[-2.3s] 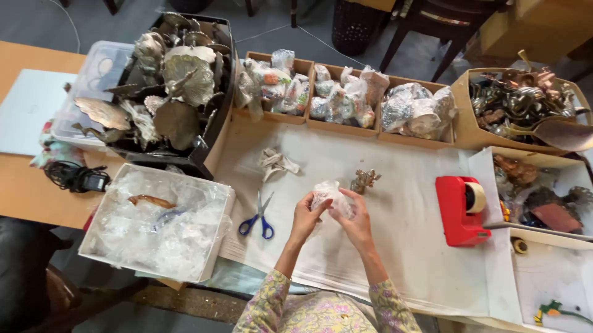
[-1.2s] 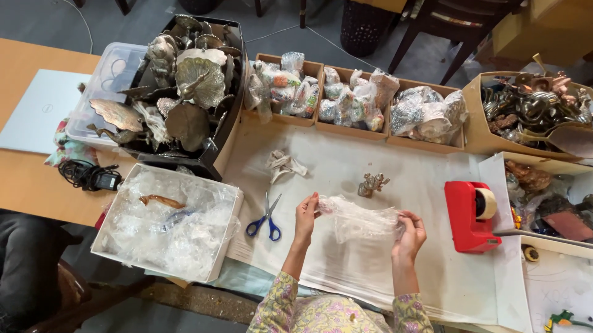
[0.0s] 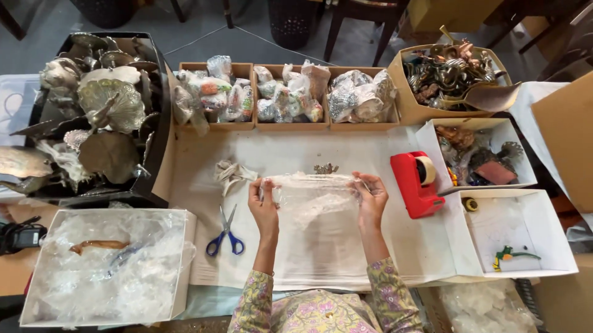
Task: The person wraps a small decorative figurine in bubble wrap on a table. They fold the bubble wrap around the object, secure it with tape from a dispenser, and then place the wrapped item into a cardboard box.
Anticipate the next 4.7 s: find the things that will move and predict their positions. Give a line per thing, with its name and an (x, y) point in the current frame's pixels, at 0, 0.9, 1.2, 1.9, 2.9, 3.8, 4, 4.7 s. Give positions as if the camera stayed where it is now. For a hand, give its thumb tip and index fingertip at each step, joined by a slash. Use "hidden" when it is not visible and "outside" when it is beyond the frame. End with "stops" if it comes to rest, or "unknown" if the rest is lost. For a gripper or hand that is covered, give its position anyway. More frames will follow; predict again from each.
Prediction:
clear bubble wrap sheet: (313, 196) (305, 185) (312, 190) (307, 183) (324, 190) (311, 189) (311, 192) (317, 218)
left hand: (268, 180)/(272, 182) (292, 182)/(295, 180) (293, 179)/(296, 176) (264, 171)/(268, 169) (246, 172)/(237, 165) (285, 175)/(284, 174) (282, 176)/(282, 175) (320, 185)/(318, 174)
right hand: (357, 180)/(362, 176) (319, 177)/(318, 167) (331, 178)/(330, 168) (346, 169)/(345, 166) (360, 166)/(360, 162) (339, 186)/(336, 183) (343, 179)/(342, 180) (328, 186)/(325, 187)

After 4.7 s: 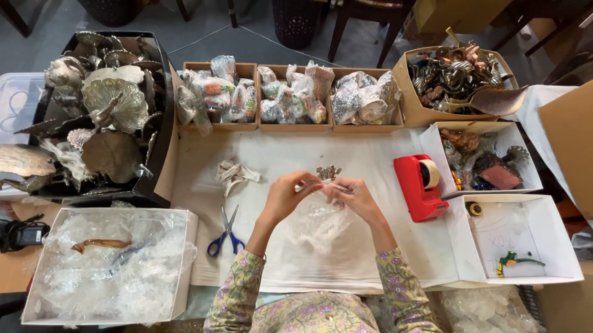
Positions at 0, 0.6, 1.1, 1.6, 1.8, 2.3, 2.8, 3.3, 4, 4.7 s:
clear bubble wrap sheet: (318, 222) (316, 221) (320, 218) (318, 219) (322, 211) (308, 220) (305, 208) (302, 193) (314, 176) (312, 214)
left hand: (320, 188)/(319, 177) (323, 195)/(321, 183) (319, 189)/(318, 187) (304, 179)/(303, 180) (300, 175)/(299, 178) (285, 177)/(284, 178) (275, 177)/(271, 180) (264, 172)/(261, 173) (317, 207)/(319, 186) (314, 202)/(317, 198)
right hand: (329, 190)/(326, 190) (330, 192)/(324, 188) (329, 197)/(323, 192) (334, 195)/(333, 194) (347, 179)/(338, 179) (334, 201)/(338, 198) (343, 201)/(346, 196) (342, 189)/(352, 184) (349, 186)/(355, 178) (330, 207)/(333, 206)

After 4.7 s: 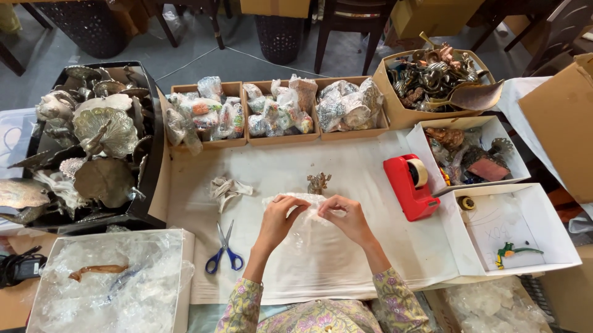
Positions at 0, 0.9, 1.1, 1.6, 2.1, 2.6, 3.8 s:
clear bubble wrap sheet: (304, 220) (317, 201) (320, 193) (323, 216) (317, 232) (333, 205) (324, 207)
left hand: (304, 208)/(307, 204) (304, 205)/(303, 200) (300, 200)/(297, 191) (287, 198)/(279, 195) (312, 213)/(309, 205) (296, 201)/(293, 188) (302, 201)/(297, 202)
right hand: (321, 212)/(324, 211) (352, 188)/(354, 176) (326, 206)/(337, 178) (347, 194)/(337, 191) (334, 205)/(327, 201) (339, 208)/(332, 198) (331, 215)/(328, 213)

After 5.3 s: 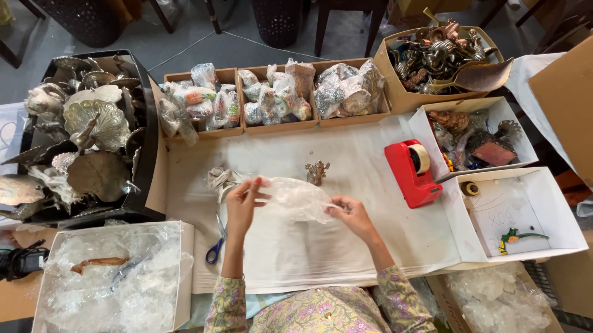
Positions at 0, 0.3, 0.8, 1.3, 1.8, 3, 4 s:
clear bubble wrap sheet: (296, 200) (300, 197) (303, 193) (259, 202) (306, 242) (308, 246) (309, 236)
left hand: (260, 181)/(268, 183) (251, 183)/(255, 180) (252, 182)/(259, 179) (282, 197)/(291, 194) (296, 204)/(296, 195) (300, 231)/(299, 227) (177, 242)/(174, 245)
right hand: (328, 210)/(328, 203) (350, 196)/(343, 196) (349, 196)/(355, 181) (291, 204)/(288, 179) (302, 200)/(300, 202) (311, 198)/(309, 202) (338, 197)/(335, 199)

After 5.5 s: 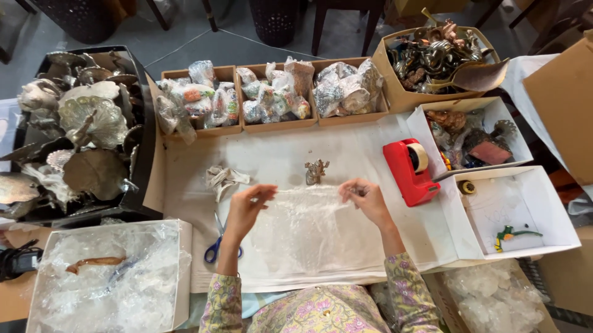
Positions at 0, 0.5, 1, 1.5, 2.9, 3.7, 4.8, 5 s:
clear bubble wrap sheet: (308, 222) (275, 212) (304, 221) (309, 213) (300, 233) (298, 230) (299, 232) (300, 222)
left hand: (270, 194)/(275, 186) (318, 205)/(312, 179) (299, 188)/(297, 191) (284, 184)/(285, 187) (304, 195)/(289, 193) (284, 192)/(279, 184) (309, 197)/(306, 195) (282, 192)/(283, 188)
right hand: (344, 190)/(343, 189) (319, 197)/(316, 193) (322, 203)/(320, 202) (336, 192)/(335, 194) (306, 208)/(312, 210) (310, 205)/(314, 206) (311, 207)/(309, 202) (312, 207)/(309, 203)

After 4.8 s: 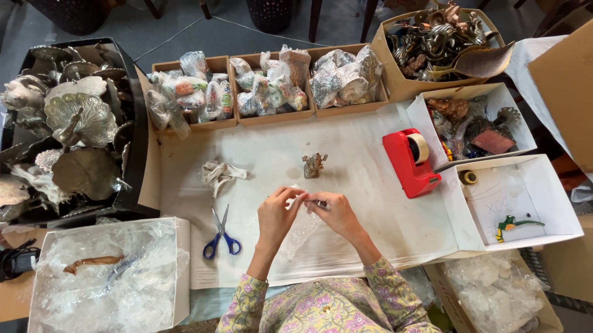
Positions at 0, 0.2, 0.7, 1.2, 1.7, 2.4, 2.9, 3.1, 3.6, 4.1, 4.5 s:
clear bubble wrap sheet: (296, 229) (297, 219) (295, 210) (291, 214) (288, 213) (296, 222) (307, 211) (307, 204) (305, 187) (307, 210) (312, 204)
left hand: (305, 194)/(302, 191) (278, 189)/(279, 184) (151, 240)/(148, 243) (176, 238)/(173, 235) (270, 217)/(256, 193) (298, 215)/(294, 208) (291, 201)/(285, 197) (274, 191)/(272, 187) (258, 208)/(261, 198) (278, 240)/(271, 230) (307, 218)/(292, 196)
right hand: (308, 204)/(306, 198) (309, 203)/(306, 199) (332, 199)/(329, 196) (326, 201)/(322, 198) (313, 205)/(309, 201) (315, 223)/(316, 214) (332, 210)/(336, 202) (346, 196)/(346, 189) (359, 196)/(356, 188) (357, 217)/(349, 208) (317, 216)/(332, 189)

